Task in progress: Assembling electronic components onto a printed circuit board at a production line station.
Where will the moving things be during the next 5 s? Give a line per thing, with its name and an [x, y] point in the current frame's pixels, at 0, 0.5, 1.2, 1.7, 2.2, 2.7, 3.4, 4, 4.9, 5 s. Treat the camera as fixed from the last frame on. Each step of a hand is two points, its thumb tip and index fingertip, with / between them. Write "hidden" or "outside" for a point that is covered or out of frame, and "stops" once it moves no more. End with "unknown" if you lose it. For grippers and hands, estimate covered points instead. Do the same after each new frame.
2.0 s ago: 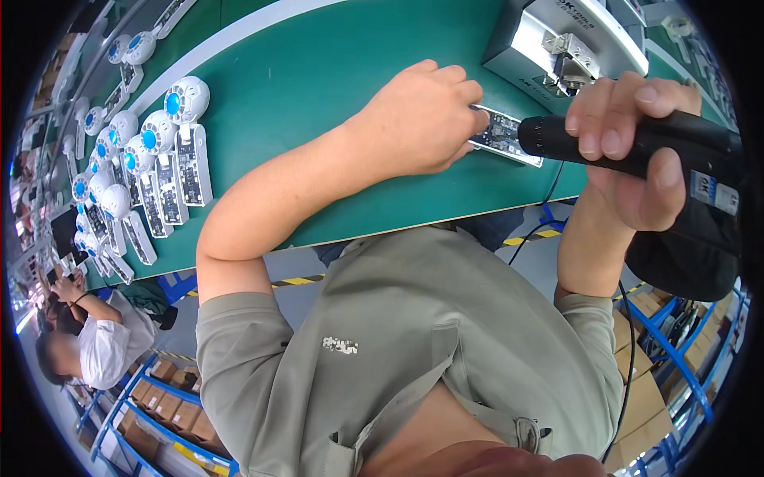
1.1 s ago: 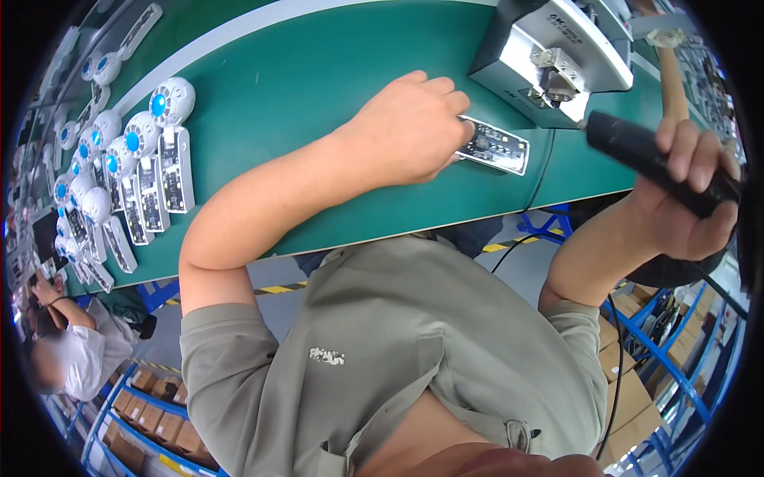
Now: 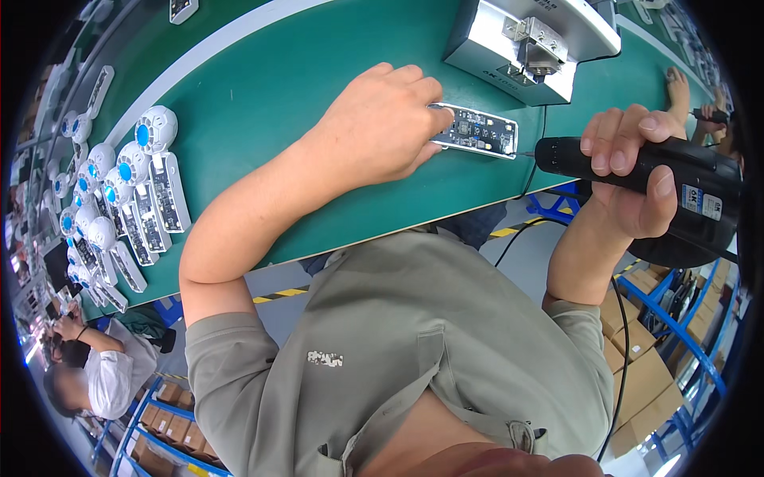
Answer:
black electric screwdriver: [635, 165] [628, 172] [619, 130] [640, 143] [671, 106] [608, 118] [571, 106] [645, 86] [636, 154] [631, 150]
white handheld fan with exposed circuit board: [403, 133] [355, 147] [83, 160] stops
white handheld fan with exposed circuit board: hidden outside outside outside [447, 150] [440, 134] [444, 138] stops
right hand: [660, 184]/[649, 115] [633, 189]/[629, 147] [627, 137]/[618, 93] [646, 147]/[639, 94] [700, 111]/[686, 56] [642, 130]/[622, 52] [600, 119]/[563, 60] [703, 116]/[686, 64] [668, 164]/[656, 107] [658, 152]/[646, 98]

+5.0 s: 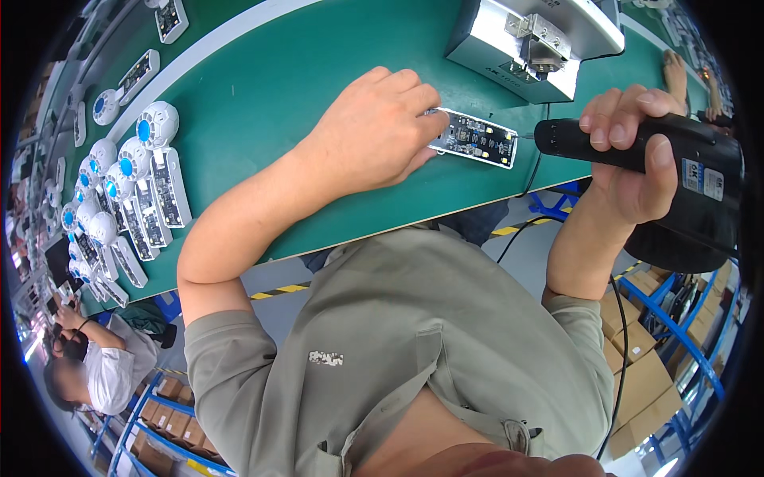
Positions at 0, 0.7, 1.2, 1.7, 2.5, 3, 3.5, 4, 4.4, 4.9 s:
black electric screwdriver: [635, 149] [634, 131] [631, 167] [633, 190] [621, 204] [614, 198] [667, 112] [605, 139] [577, 135] [621, 170]
white handheld fan with exposed circuit board: [449, 129] [453, 132] [446, 139] [438, 151] [450, 135] [449, 132] [444, 124] [427, 120] [423, 129] [379, 136]
right hand: [662, 152]/[650, 96] [659, 136]/[657, 76] [689, 230]/[705, 136] [692, 318]/[734, 227] [650, 255]/[664, 169] [636, 250]/[634, 190] [721, 164]/[713, 101] [686, 194]/[662, 104] [621, 176]/[591, 87] [664, 229]/[668, 131]

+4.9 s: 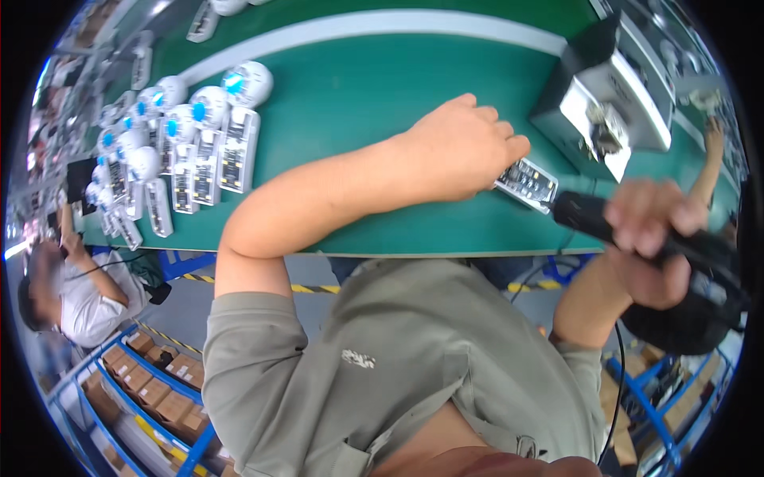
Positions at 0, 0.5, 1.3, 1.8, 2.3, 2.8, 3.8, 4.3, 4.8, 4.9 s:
black electric screwdriver: [647, 238] [645, 205] [694, 204] [651, 212] [633, 197] [641, 203] [660, 224] [655, 221] stops
white handheld fan with exposed circuit board: [504, 173] outside stops
white handheld fan with exposed circuit board: hidden outside [502, 180] [506, 186] [509, 186] stops
left hand: [473, 153]/[490, 134] outside [481, 164]/[486, 150] [482, 192]/[504, 172] [485, 190]/[504, 172] [490, 189]/[508, 171] [486, 186]/[504, 168] unknown
right hand: [669, 284]/[683, 217] [650, 209]/[654, 174] [721, 242]/[729, 188] [695, 239]/[692, 178] [652, 220]/[646, 155] [653, 232]/[646, 171] [676, 234]/[679, 183] [675, 229]/[678, 179] [667, 232]/[668, 181] [665, 229]/[666, 181]

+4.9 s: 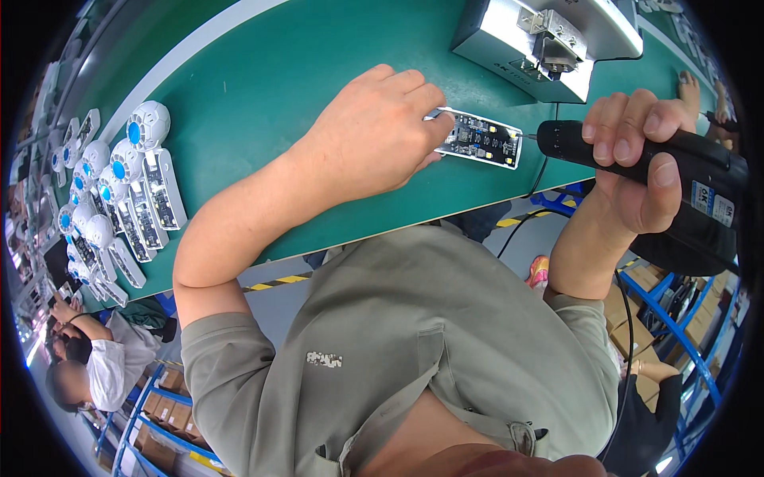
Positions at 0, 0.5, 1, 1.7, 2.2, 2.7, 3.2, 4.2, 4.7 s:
black electric screwdriver: [639, 155] [677, 122] [603, 168] [579, 177] [682, 124] [661, 176] [640, 207] [641, 149] [644, 148]
white handheld fan with exposed circuit board: [452, 131] [453, 134] [458, 128] [454, 129] [452, 130] [454, 129] [455, 131] [102, 18] [59, 134]

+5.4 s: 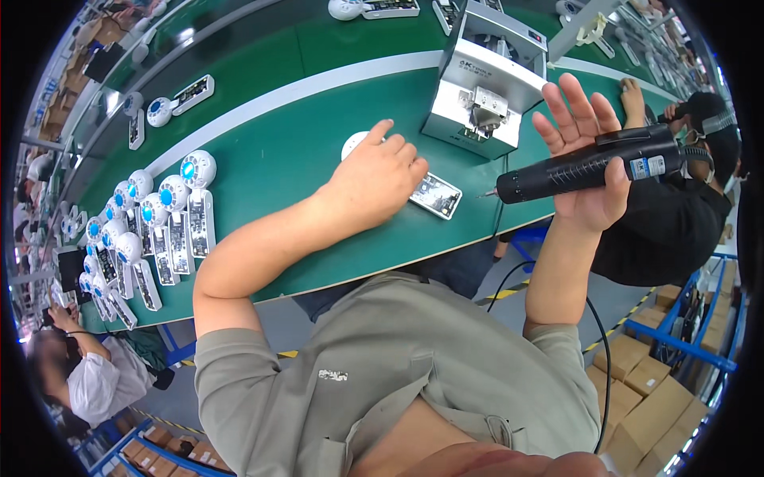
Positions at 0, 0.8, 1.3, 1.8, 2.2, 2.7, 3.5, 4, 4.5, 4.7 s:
black electric screwdriver: [587, 167] [578, 163] [586, 164] [555, 116] [517, 144] [493, 135] [550, 114] [560, 165] [551, 162] [566, 161]
white handheld fan with exposed circuit board: [412, 184] [418, 187] [423, 188] [431, 191] stops
left hand: [405, 182]/[411, 168] [411, 198]/[410, 171] [404, 195]/[413, 170] [416, 192]/[417, 186] [412, 200]/[420, 181] [416, 197]/[422, 178] [420, 190]/[417, 182] [418, 189]/[417, 181] [418, 189]/[417, 181] [414, 194]/[419, 178]
right hand: [614, 167]/[594, 89] [598, 151]/[577, 84] [610, 150]/[590, 117] [587, 109]/[564, 78] [552, 141]/[518, 97] [510, 135]/[475, 99] [597, 116]/[564, 80] [591, 163]/[570, 123] [560, 157]/[545, 122] [601, 152]/[582, 116]

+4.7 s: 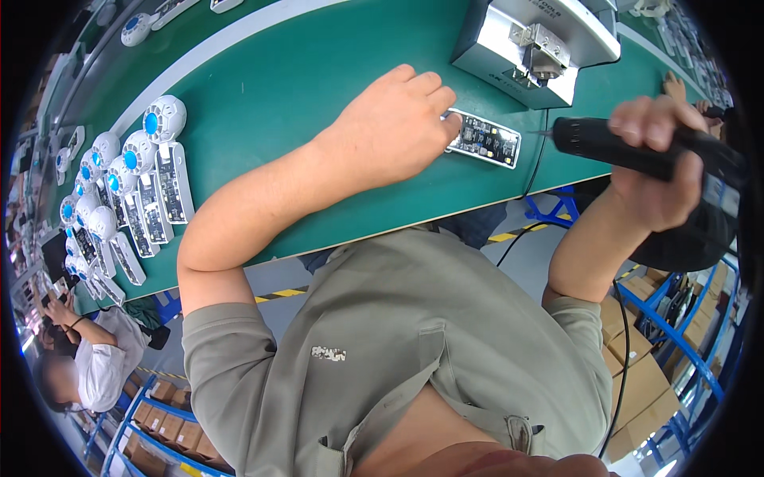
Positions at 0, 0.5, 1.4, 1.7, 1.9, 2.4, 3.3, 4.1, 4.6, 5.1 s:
black electric screwdriver: [645, 149] [644, 100] [565, 139] [570, 140] [642, 126] [643, 107] [623, 175] [644, 170] [652, 162] [644, 148]
white handheld fan with exposed circuit board: [458, 130] [455, 131] [461, 131] [465, 128] [460, 129] [459, 130] [459, 132] [468, 130] [226, 24] [161, 24]
left hand: [434, 134]/[443, 116] [430, 138]/[442, 116] [434, 141]/[439, 119] [438, 139]/[443, 117] [435, 139]/[441, 117] [435, 138]/[442, 116] [434, 133]/[443, 115] [448, 128]/[442, 125] [218, 48]/[223, 13] [162, 32]/[156, 25]
right hand: [683, 156]/[677, 109] [692, 127]/[670, 56] [597, 177]/[571, 97] [592, 175]/[571, 94] [719, 167]/[712, 110] [693, 122]/[677, 63] [655, 210]/[646, 147] [675, 189]/[664, 140] [680, 176]/[670, 75] [670, 159]/[648, 64]

